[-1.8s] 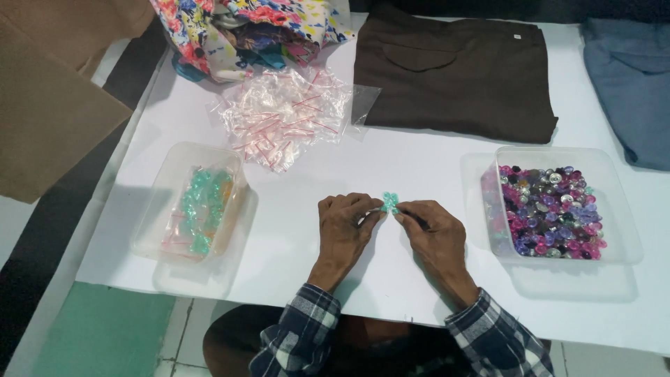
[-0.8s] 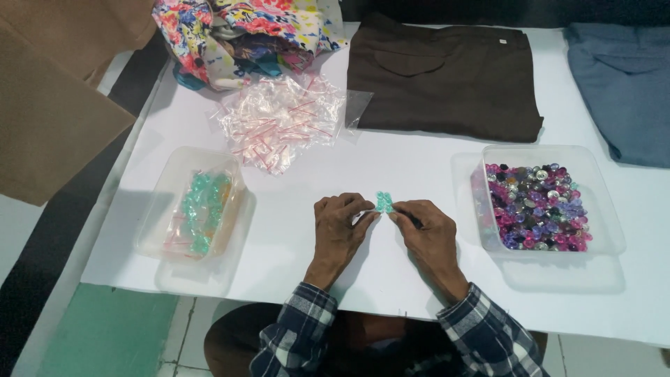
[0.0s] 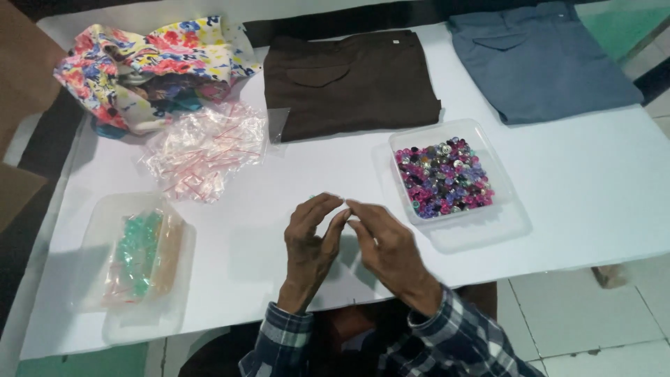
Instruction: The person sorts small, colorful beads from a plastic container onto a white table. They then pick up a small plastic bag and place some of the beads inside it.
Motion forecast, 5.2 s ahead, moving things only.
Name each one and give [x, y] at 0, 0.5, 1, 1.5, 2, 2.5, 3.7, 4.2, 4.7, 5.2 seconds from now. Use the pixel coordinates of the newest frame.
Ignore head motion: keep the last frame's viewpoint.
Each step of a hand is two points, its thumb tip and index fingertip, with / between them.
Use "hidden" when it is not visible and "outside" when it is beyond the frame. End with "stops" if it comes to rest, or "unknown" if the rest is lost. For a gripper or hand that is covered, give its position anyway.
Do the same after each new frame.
left hand: [348, 212]/[343, 201] [422, 172]/[435, 174] [419, 185]/[433, 184] [426, 187]/[431, 188] [427, 187]/[428, 187] [410, 156]/[425, 151] [414, 190]/[417, 191] [410, 192]/[414, 186] [415, 171]/[427, 169] [426, 160]/[431, 145]
right hand: [350, 223]/[344, 201] [476, 166]/[457, 169] [449, 168]/[442, 162] [454, 178]/[453, 173] [450, 146]/[440, 149] [450, 159]/[436, 154] [444, 174]/[437, 171] [454, 164]/[439, 163] [440, 174]/[429, 168] [441, 161]/[429, 147]

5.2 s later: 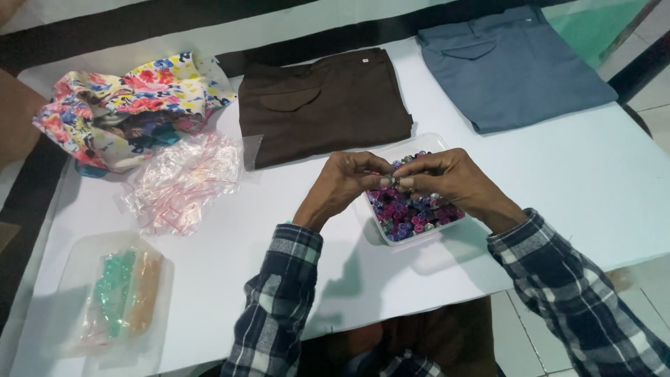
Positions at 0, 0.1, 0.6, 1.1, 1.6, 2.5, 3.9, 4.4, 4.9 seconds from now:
pinch of teal beads: [395, 181] [392, 181] [314, 279] [286, 251] [286, 249] [288, 249] [288, 249] [282, 253] [282, 253]
left hand: [392, 185]/[396, 170] [390, 183]/[394, 166] [319, 283]/[317, 278] [286, 256]/[287, 248] [283, 252]/[285, 247] [287, 251]/[286, 249] [288, 252]/[286, 250] [287, 253]/[285, 251] [225, 222]/[220, 209]
right hand: [406, 185]/[395, 171] [402, 184]/[392, 170] [335, 285]/[328, 269] [299, 250]/[294, 245] [298, 248]/[298, 242] [300, 247]/[302, 242] [299, 248]/[300, 240] [294, 248]/[299, 238] [265, 215]/[267, 210]

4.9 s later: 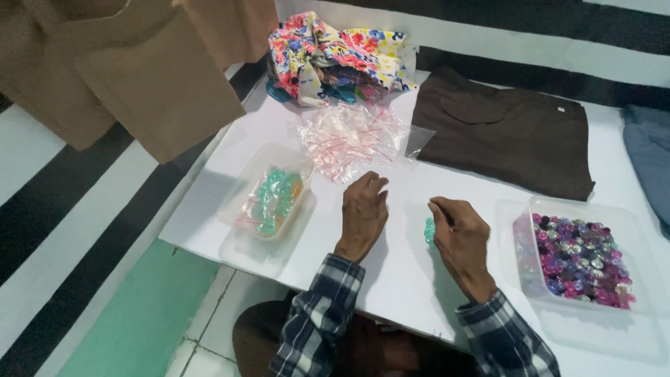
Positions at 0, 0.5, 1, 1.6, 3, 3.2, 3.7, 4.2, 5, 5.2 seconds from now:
small clear zip bag: hidden hidden [369, 136] [408, 151] [448, 196] [446, 190] [460, 198] [457, 214] [478, 230] [472, 233]
left hand: [384, 190]/[388, 178] [354, 169]/[354, 156] [353, 171]/[351, 155] [386, 147]/[347, 133] [446, 188]/[447, 185] [451, 196]/[438, 176] [461, 189]/[458, 191] [469, 213]/[448, 214] [471, 248]/[487, 241] [458, 243]/[470, 242]
right hand: [432, 204]/[433, 200] [360, 152]/[358, 136] [374, 131]/[371, 128] [414, 155]/[414, 152] [451, 195]/[447, 180] [467, 192]/[457, 178] [474, 194]/[468, 179] [475, 207]/[469, 197] [478, 221]/[474, 219] [485, 227]/[482, 225]

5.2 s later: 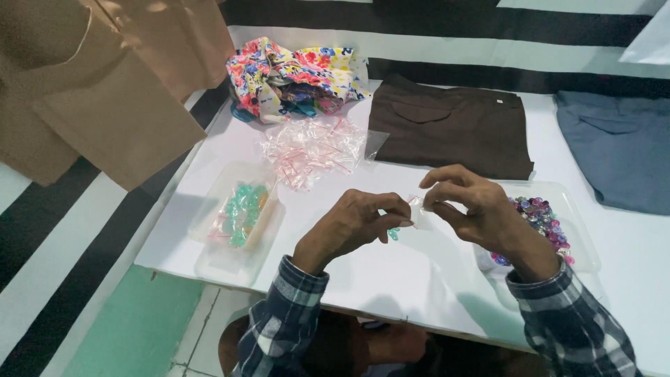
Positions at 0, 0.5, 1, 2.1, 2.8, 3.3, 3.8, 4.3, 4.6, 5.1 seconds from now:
small clear zip bag: [418, 214] [414, 235] [405, 235] [387, 253] [378, 230] [375, 227] [371, 213] [370, 214] [368, 216] [365, 221]
left hand: [405, 224]/[414, 221] [405, 246]/[412, 247] [398, 253]/[397, 245] [391, 241]/[396, 241] [375, 219]/[378, 220] [373, 215]/[378, 211] [359, 203]/[365, 201] [360, 202]/[367, 200] [358, 205]/[366, 204] [360, 209]/[365, 208]
right hand: [431, 208]/[426, 207] [428, 234]/[416, 236] [423, 242]/[425, 240] [409, 252]/[410, 254] [394, 229]/[391, 225] [396, 218]/[388, 208] [401, 225]/[397, 211] [390, 236]/[388, 224] [390, 237]/[389, 227] [395, 229]/[396, 220]

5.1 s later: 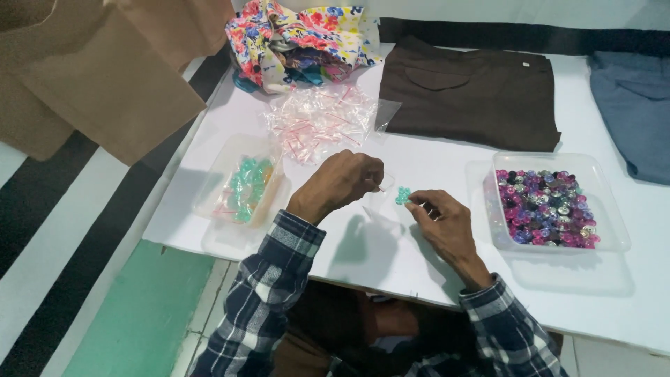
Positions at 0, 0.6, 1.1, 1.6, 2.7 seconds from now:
pinch of teal beads: [409, 202] [397, 177] [375, 208] [380, 209] [383, 209]
small cluster of teal beads: [403, 196] [403, 196] [403, 196] [415, 195] [398, 170]
right hand: [410, 206]/[410, 197] [401, 180]/[399, 172] [418, 189]/[416, 180] [416, 201]/[414, 187] [398, 180]/[398, 163]

